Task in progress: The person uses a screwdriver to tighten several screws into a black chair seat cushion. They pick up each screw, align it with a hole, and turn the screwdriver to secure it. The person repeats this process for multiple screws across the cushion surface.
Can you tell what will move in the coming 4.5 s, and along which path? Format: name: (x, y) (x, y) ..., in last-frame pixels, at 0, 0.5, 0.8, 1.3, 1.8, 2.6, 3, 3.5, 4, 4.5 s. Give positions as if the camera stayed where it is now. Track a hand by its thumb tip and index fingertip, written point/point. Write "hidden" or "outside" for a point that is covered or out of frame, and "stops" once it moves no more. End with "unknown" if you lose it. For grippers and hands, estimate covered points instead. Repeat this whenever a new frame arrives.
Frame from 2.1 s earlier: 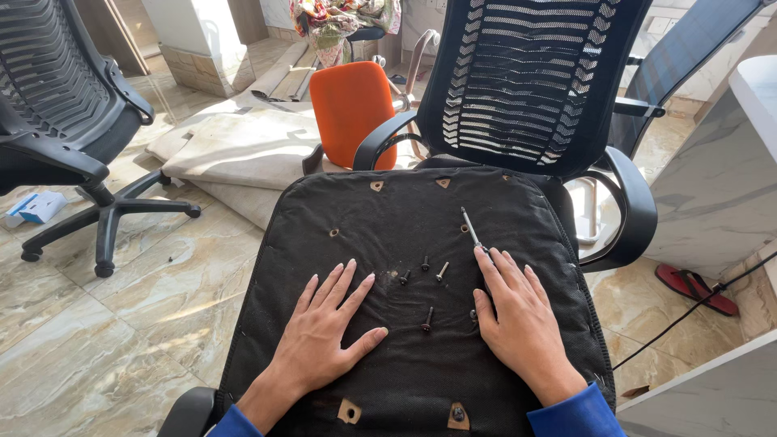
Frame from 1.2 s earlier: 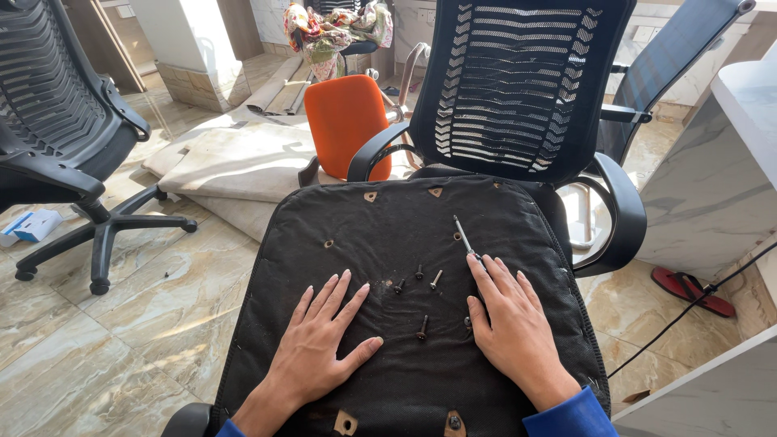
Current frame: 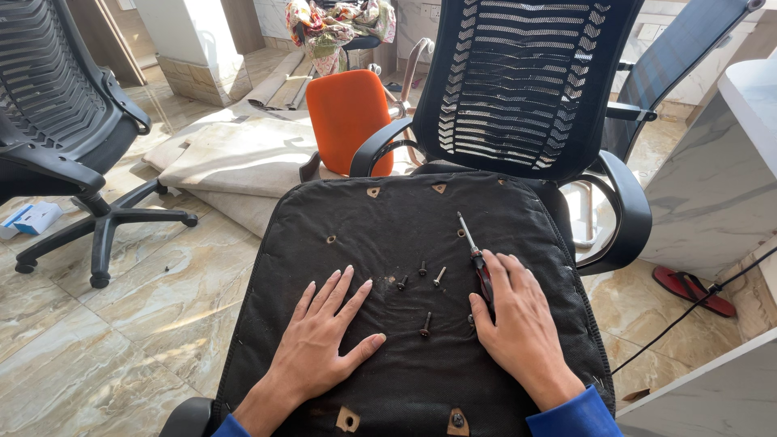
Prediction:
red and black screwdriver: (477, 257) (477, 260) (510, 266) (555, 275) (509, 261) (489, 264) (499, 255) (502, 261) stops
left hand: (382, 342)/(365, 284) (381, 342)/(365, 284) (382, 342)/(367, 287) (444, 375)/(433, 308) (470, 374)/(464, 311) (469, 375)/(464, 313) (469, 374)/(464, 313) (469, 376)/(464, 313) (466, 364)/(443, 294) (417, 340)/(392, 264)
right hand: (471, 294)/(491, 251) (485, 281)/(507, 279) (523, 268)/(531, 257) (605, 267)/(571, 238) (556, 240)/(500, 236) (528, 242)/(477, 244) (535, 241)/(489, 235) (523, 261)/(500, 250) (542, 252)/(500, 243) (554, 245)/(495, 247)

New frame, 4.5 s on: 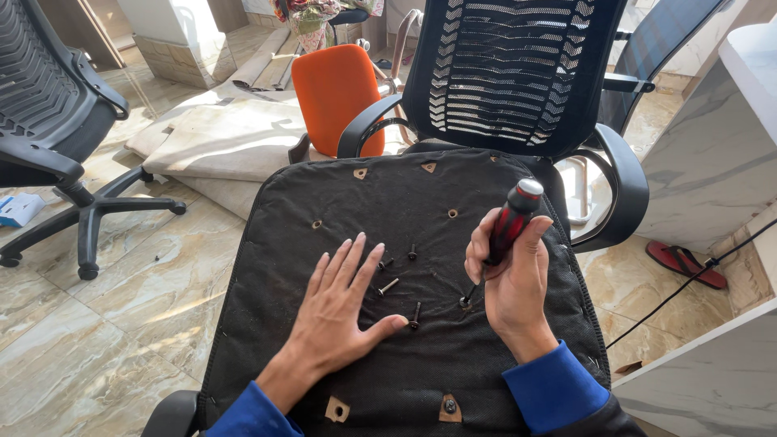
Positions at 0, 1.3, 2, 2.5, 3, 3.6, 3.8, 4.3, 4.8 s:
right hand: (549, 224)/(487, 227) (549, 233)/(497, 224) (537, 231)/(503, 219) (549, 227)/(492, 224) (568, 227)/(499, 228) (562, 225)/(497, 228) (568, 224)/(504, 226) (568, 227)/(502, 228) (565, 218)/(496, 229)

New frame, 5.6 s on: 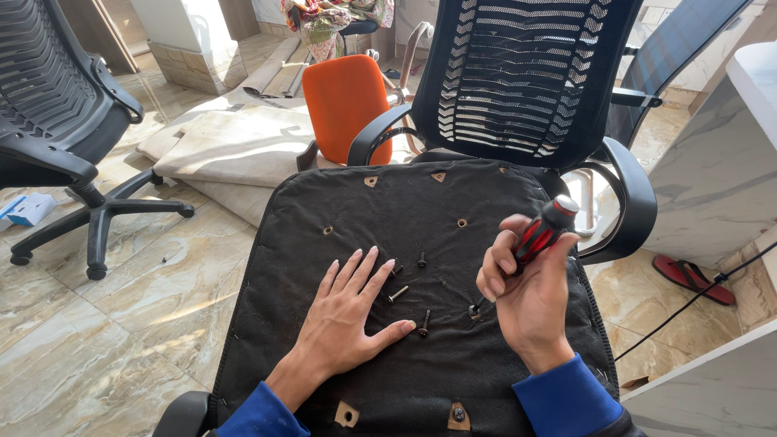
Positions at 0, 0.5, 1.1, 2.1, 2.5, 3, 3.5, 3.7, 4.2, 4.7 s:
right hand: (581, 241)/(510, 233) (576, 239)/(516, 231) (585, 236)/(512, 236) (581, 232)/(513, 238) (583, 235)/(513, 246) (572, 239)/(513, 235) (566, 233)/(504, 248) (568, 240)/(512, 244) (569, 238)/(505, 245) (565, 238)/(497, 243)

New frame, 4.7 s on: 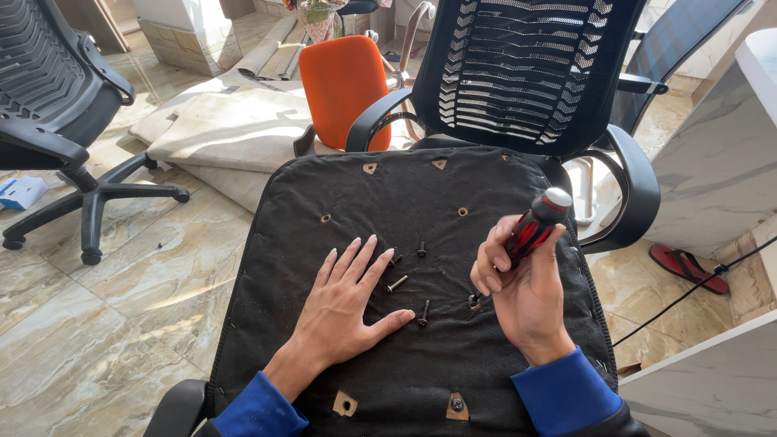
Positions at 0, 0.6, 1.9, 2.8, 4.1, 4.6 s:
red and black screwdriver: (520, 244) (516, 239) (516, 235) (500, 231) (516, 249) (503, 238)
right hand: (571, 229)/(500, 234) (561, 230)/(500, 237) (549, 236)/(500, 235) (506, 197)/(531, 146) (531, 233)/(557, 193) (508, 198)/(522, 159)

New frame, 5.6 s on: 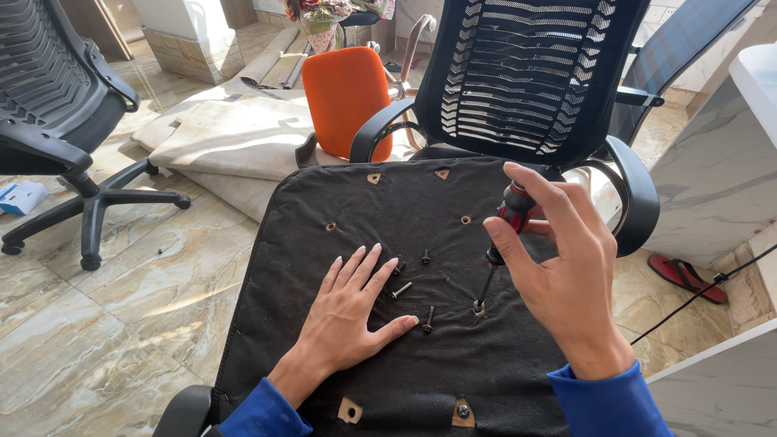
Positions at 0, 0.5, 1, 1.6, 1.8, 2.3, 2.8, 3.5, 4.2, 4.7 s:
red and black screwdriver: (501, 243) (504, 244) (501, 244) (523, 250) (526, 248) (528, 244) (529, 249) (521, 240) (512, 244) (512, 248)
left hand: (416, 325)/(391, 260) (417, 330)/(391, 254) (431, 346)/(411, 271) stops
right hand: (496, 220)/(510, 169) (517, 215)/(513, 168) (502, 219)/(511, 173) (585, 217)/(536, 203) (605, 217)/(523, 214) (588, 232)/(526, 219) (573, 237)/(508, 241) (552, 242)/(500, 247) (553, 242)/(492, 245) (487, 254)/(493, 217)

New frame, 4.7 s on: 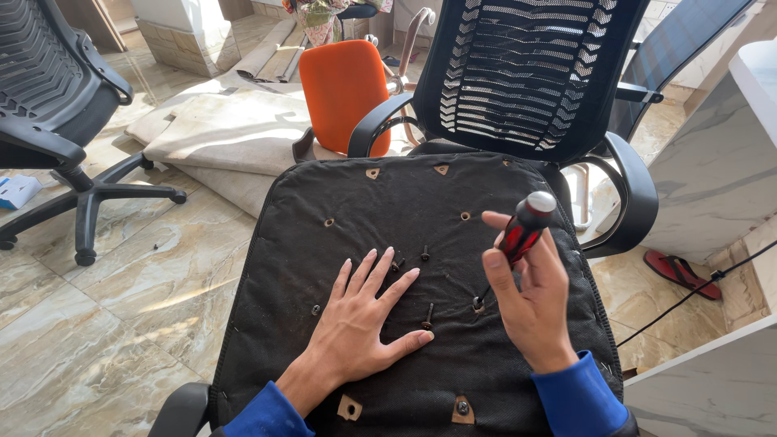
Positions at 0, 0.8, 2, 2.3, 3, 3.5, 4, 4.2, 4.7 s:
right hand: (487, 252)/(493, 214) (499, 217)/(513, 171) (509, 224)/(524, 182) (525, 225)/(519, 189) (507, 233)/(511, 185) (506, 224)/(526, 181) (508, 230)/(528, 175) (519, 228)/(517, 181) (500, 229)/(514, 182)

